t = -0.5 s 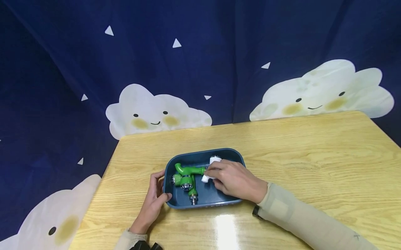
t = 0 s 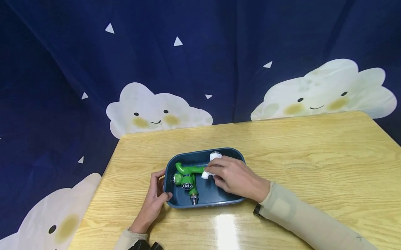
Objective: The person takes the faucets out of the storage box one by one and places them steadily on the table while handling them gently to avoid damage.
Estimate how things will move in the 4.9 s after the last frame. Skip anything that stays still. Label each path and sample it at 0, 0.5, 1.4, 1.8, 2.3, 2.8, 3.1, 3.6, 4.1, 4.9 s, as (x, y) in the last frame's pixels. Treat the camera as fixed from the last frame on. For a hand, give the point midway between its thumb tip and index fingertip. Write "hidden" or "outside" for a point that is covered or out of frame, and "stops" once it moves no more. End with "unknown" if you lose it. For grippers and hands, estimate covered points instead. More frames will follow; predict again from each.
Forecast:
white plastic faucet: (215, 167) (217, 165) (220, 160) (223, 155) (227, 152) (229, 149) (231, 148) (234, 144) (237, 142) (242, 139)
right hand: (211, 174) (213, 170) (217, 165) (219, 162) (223, 158) (225, 155) (226, 154) (229, 150) (232, 147) (236, 143)

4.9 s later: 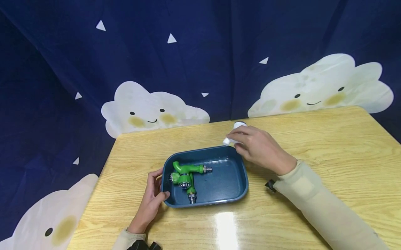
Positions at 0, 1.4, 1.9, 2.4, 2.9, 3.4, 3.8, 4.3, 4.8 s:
white plastic faucet: (239, 137) (242, 136) (243, 136) (244, 137) (244, 138) (245, 140) stops

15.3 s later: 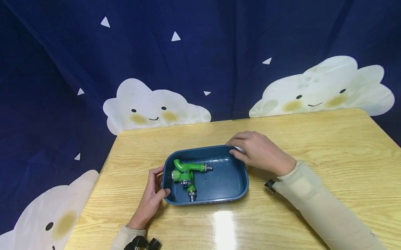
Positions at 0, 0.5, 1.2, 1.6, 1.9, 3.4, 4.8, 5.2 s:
right hand: (230, 148) (224, 152) (216, 152) (209, 151) (206, 150) (190, 157) (185, 169) (185, 171)

